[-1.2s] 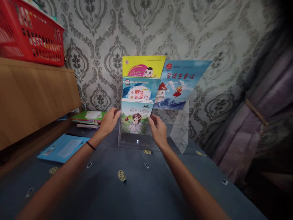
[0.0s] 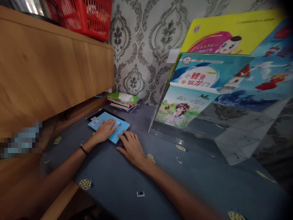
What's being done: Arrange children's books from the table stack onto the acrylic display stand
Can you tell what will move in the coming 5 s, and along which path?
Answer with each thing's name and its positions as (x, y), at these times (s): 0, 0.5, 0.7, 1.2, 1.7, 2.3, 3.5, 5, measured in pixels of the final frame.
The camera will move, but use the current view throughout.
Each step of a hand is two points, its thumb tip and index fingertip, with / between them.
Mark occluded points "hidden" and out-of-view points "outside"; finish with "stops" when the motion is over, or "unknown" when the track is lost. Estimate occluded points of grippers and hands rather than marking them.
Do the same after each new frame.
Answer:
light blue book with girl in yellow hat: (109, 126) (108, 127) (108, 127) (125, 146) (141, 163) (140, 155) (140, 153) (144, 157)
left hand: (116, 126)/(116, 121) (123, 132)/(125, 125) (122, 142)/(124, 130) (119, 150)/(124, 143) (137, 173)/(139, 158) (116, 136)/(128, 129) (113, 140)/(119, 135) (127, 143)/(135, 135)
right hand: (117, 147)/(116, 135) (118, 139)/(116, 139) (121, 140)/(118, 138) (147, 159)/(142, 154) (169, 179)/(157, 170) (116, 159)/(112, 153) (120, 157)/(114, 152) (127, 152)/(127, 139)

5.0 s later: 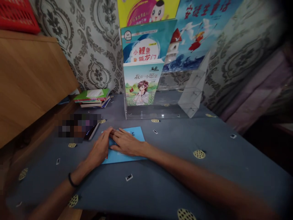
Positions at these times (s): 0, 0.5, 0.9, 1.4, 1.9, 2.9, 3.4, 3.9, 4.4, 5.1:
light blue book with girl in yellow hat: (124, 145) (125, 146) (123, 145) (124, 145) (122, 146) (129, 137) (134, 144) (134, 147) stops
left hand: (107, 140)/(112, 128) (108, 140)/(114, 134) (133, 149)/(138, 139) (144, 159)/(145, 142) (136, 160)/(143, 145) (115, 108)/(117, 112) (122, 128)/(117, 121) (118, 133)/(120, 131) (118, 134)/(122, 131) (127, 134)/(128, 128)
right hand: (109, 148)/(107, 135) (135, 141)/(131, 130) (140, 136)/(133, 129) (140, 136)/(133, 129) (139, 139)/(134, 132) (148, 137)/(141, 136) (145, 140)/(143, 142) (137, 133)/(140, 136) (114, 145)/(114, 127) (145, 125)/(138, 120)

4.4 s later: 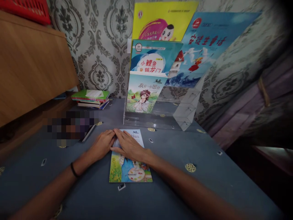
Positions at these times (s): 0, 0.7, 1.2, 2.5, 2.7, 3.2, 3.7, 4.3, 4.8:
left hand: (114, 138)/(118, 135) (123, 139)/(125, 133) (139, 154)/(144, 145) (117, 145)/(124, 140) (116, 143)/(119, 137) (116, 142)/(119, 133) (113, 135)/(113, 129) (122, 144)/(124, 138) (121, 141)/(122, 137)
right hand: (109, 150)/(111, 130) (143, 132)/(136, 126) (143, 132)/(136, 126) (120, 201)/(115, 169) (135, 178)/(133, 156) (135, 164)/(135, 147) (135, 164)/(135, 147) (138, 158)/(138, 142) (137, 144)/(138, 134)

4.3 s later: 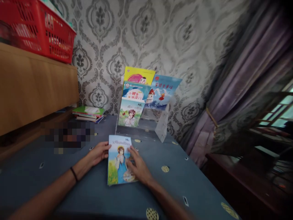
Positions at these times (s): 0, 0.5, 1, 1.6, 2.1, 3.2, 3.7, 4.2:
left hand: (114, 148)/(115, 144) (114, 146)/(114, 144) (112, 145)/(110, 142) (103, 147)/(110, 142) (106, 147)/(110, 141) (145, 199)/(154, 184) (141, 193)/(145, 182) (120, 156)/(123, 152)
right hand: (126, 160)/(126, 149) (125, 149)/(127, 142) (127, 143)/(127, 147) (108, 161)/(103, 155) (117, 152)/(116, 143) (128, 143)/(124, 140) (125, 151)/(123, 145) (126, 150)/(123, 145)

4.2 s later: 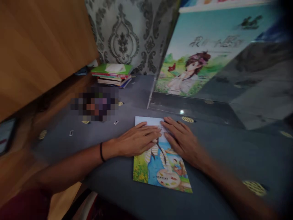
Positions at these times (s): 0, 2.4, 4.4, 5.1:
light blue book with girl in yellow hat: (158, 151) (155, 147) (154, 138) (163, 129)
left hand: (155, 144)/(160, 137) (141, 120)/(143, 116) unknown
right hand: (165, 134)/(160, 124) (166, 157)/(158, 150) (162, 144)/(174, 123) unknown

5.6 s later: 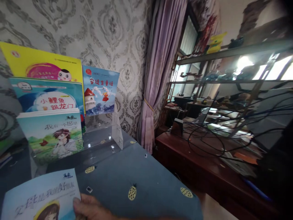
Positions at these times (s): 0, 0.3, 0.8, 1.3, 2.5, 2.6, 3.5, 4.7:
light blue book with girl in yellow hat: (43, 205) outside outside outside outside outside outside outside
right hand: (72, 205)/(59, 207) (68, 201)/(63, 196) (68, 197)/(60, 197) (65, 201)/(60, 197) (58, 217)/(57, 206) (58, 217)/(56, 207) outside outside

